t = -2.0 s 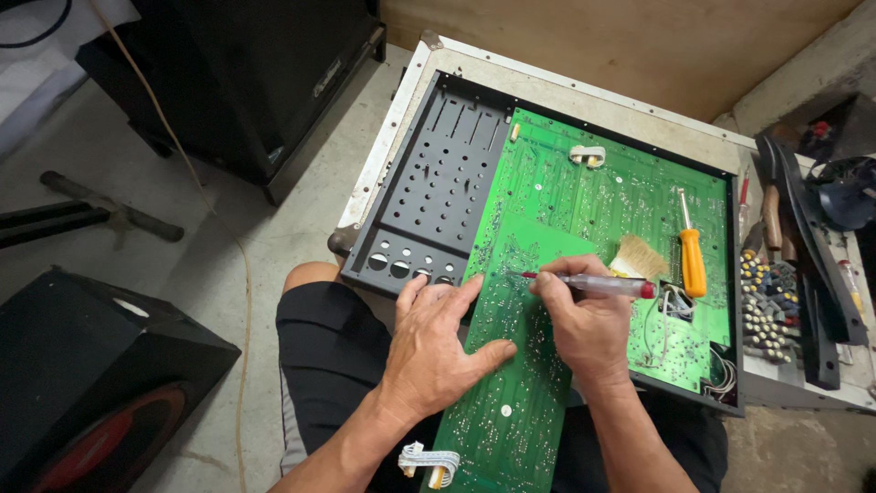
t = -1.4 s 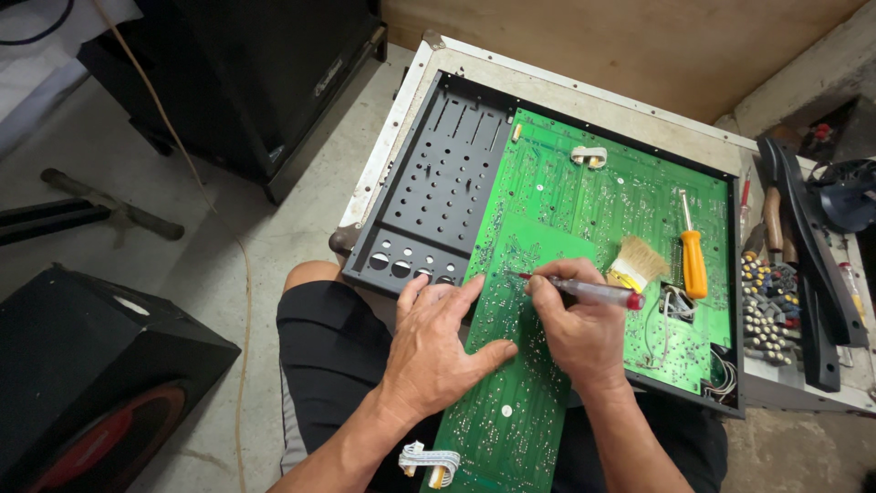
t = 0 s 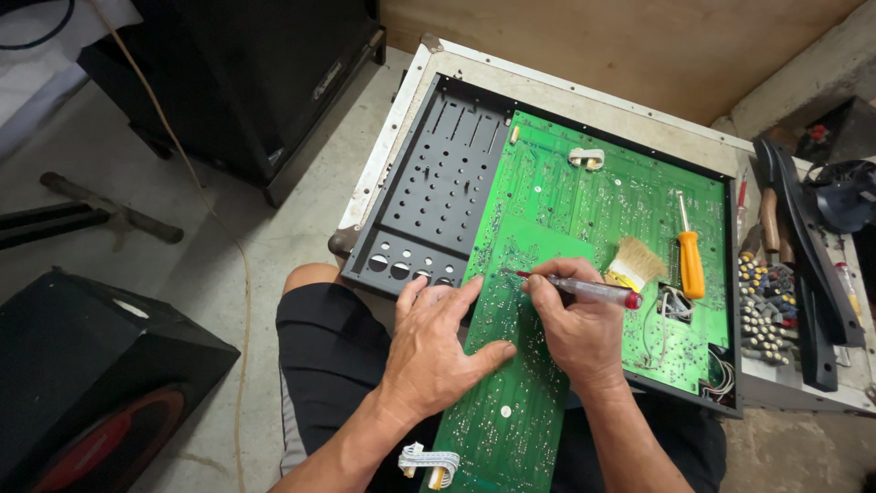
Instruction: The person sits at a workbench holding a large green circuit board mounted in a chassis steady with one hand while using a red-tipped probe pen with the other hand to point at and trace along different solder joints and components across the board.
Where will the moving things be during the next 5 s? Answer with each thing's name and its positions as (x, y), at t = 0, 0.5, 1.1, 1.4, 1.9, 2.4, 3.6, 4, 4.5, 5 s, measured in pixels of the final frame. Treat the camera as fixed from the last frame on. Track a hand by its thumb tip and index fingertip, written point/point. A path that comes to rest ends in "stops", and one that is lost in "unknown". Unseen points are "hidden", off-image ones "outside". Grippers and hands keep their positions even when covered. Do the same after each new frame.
clear probe pen with red cap: (579, 286) (581, 288) (581, 287) (587, 282) (591, 263) (593, 249) (573, 235) (574, 228) stops
right hand: (535, 279)/(538, 274) (537, 280)/(538, 276) (536, 280)/(539, 276) (546, 272)/(547, 271) (539, 260)/(540, 249) (545, 261)/(545, 260) (530, 256)/(538, 253) (533, 253)/(538, 252) stops

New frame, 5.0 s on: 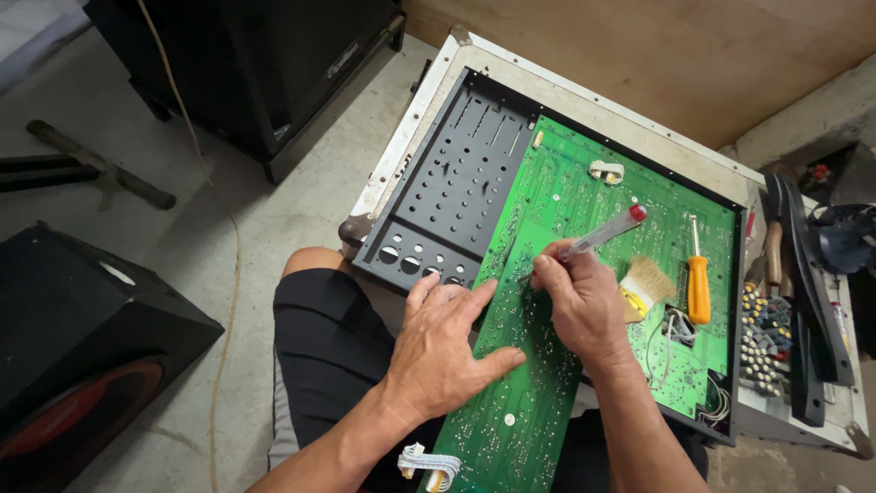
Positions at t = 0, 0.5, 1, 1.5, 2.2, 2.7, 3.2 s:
clear probe pen with red cap: (589, 242) (598, 261) (601, 291) (595, 301) stops
right hand: (543, 258)/(543, 262) (545, 270)/(549, 266) (544, 289)/(550, 286) stops

